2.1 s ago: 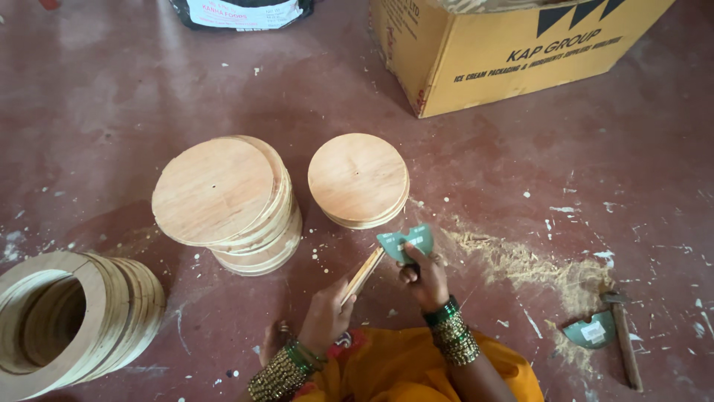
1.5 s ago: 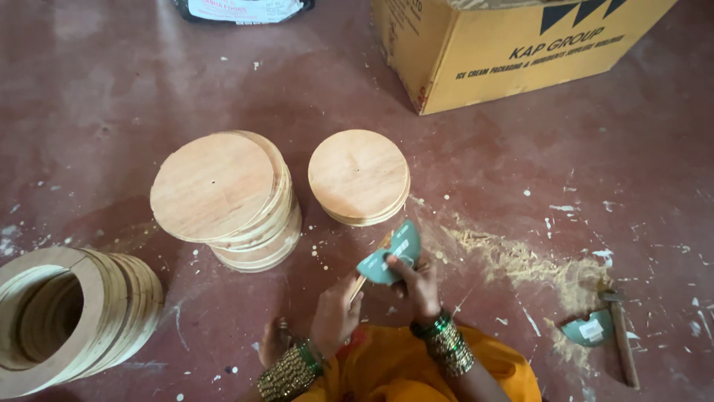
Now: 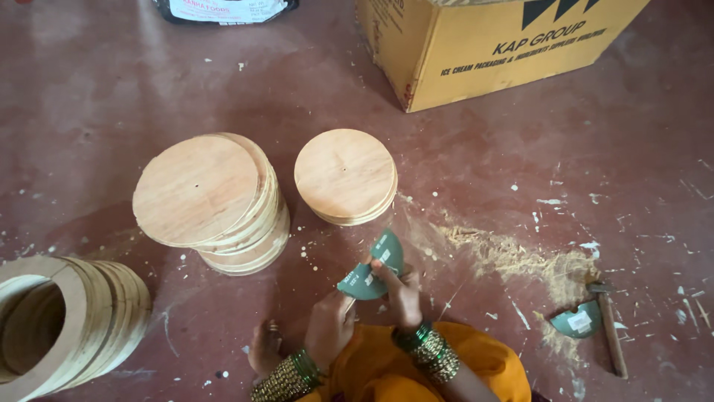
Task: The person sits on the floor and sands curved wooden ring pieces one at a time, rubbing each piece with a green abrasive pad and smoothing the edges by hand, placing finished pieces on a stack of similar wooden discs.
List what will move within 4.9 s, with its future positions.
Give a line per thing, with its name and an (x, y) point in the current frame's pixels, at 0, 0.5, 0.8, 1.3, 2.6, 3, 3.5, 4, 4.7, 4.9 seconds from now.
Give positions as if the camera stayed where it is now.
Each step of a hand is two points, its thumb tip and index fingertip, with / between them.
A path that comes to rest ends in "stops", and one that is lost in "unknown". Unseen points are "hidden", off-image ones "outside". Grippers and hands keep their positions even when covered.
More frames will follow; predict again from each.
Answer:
round plywood disc: (353, 297) (351, 281) (355, 276) (350, 278) (345, 271) (343, 280) (349, 286) (346, 273) stops
green half-round abrasive pad: (374, 268) (372, 248) (378, 243) (372, 249) (382, 231) (389, 228) (391, 231) (391, 229) (362, 245) (367, 242)
left hand: (353, 304)/(356, 290) (355, 285)/(357, 265) (359, 286)/(364, 264) (352, 286)/(355, 266) (336, 269)/(340, 242) (337, 262)/(333, 231) (353, 270)/(345, 235) (333, 266)/(341, 239) (331, 258)/(323, 256) (343, 265)/(332, 252)
right hand: (386, 260)/(381, 261) (374, 239)/(369, 247) (390, 226)/(386, 233) (387, 234)/(375, 237) (388, 232)/(385, 229) (392, 234)/(388, 227) (397, 240)/(391, 223) (401, 236)/(398, 222) (376, 255)/(379, 238) (379, 252)/(385, 233)

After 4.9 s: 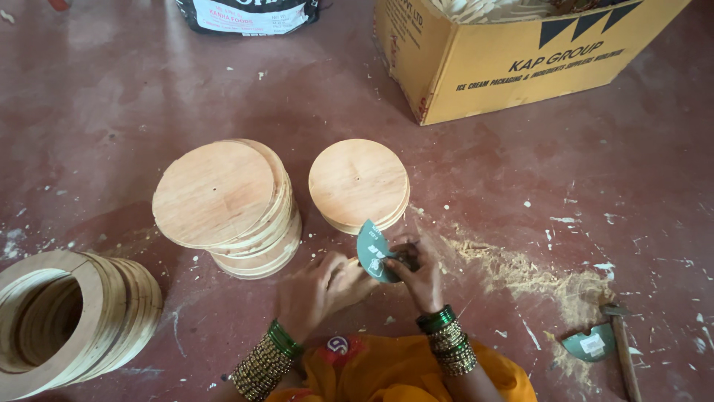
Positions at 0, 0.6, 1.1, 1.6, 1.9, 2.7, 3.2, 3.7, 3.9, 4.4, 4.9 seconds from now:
round plywood disc: (350, 284) (387, 323) (360, 297) (367, 302) (374, 300) (363, 305) (360, 298) (367, 298) (366, 300) (368, 298) (371, 297)
green half-round abrasive pad: (376, 252) (394, 251) (405, 249) (379, 270) (399, 253) (373, 267) (379, 269) (428, 262) (384, 266) (376, 272) (396, 265)
left hand: (352, 275)/(341, 261) (387, 326)/(385, 273) (353, 296)/(336, 295) (370, 301)/(361, 292) (372, 306)/(362, 299) (368, 309)/(354, 309) (364, 300)/(350, 303) (362, 306)/(349, 303) (360, 306)/(353, 296) (360, 305)/(358, 291) (364, 306)/(354, 306)
right hand: (388, 263)/(395, 244) (399, 254)/(386, 246) (411, 247)/(405, 236) (387, 260)/(386, 239) (407, 245)/(404, 236) (366, 290)/(362, 258) (381, 284)/(378, 257) (417, 261)/(417, 250) (390, 284)/(388, 264) (381, 286)/(380, 266) (391, 283)/(396, 267)

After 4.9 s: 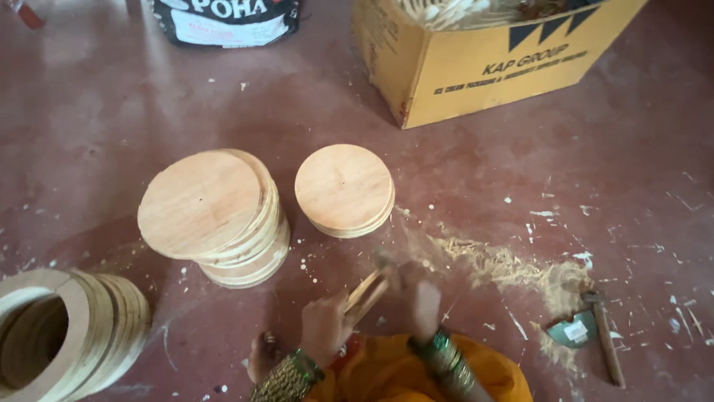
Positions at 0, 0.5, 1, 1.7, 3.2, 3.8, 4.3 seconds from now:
round plywood disc: (363, 299) (362, 300) (361, 299) (364, 298) (360, 299) (363, 315) (365, 300)
green half-round abrasive pad: (385, 266) (382, 267) (364, 280) (376, 266) (395, 240) (393, 299) (409, 259)
left hand: (356, 309)/(346, 310) (355, 310)/(349, 306) (357, 309)/(346, 308) (358, 302)/(355, 286) (347, 302)/(342, 286) (357, 320)/(357, 306) (350, 306)/(350, 288)
right hand: (381, 284)/(385, 268) (383, 280)/(386, 268) (370, 288)/(371, 269) (383, 271)/(379, 254) (398, 245)/(393, 240) (384, 265)/(398, 287) (416, 237)/(404, 242)

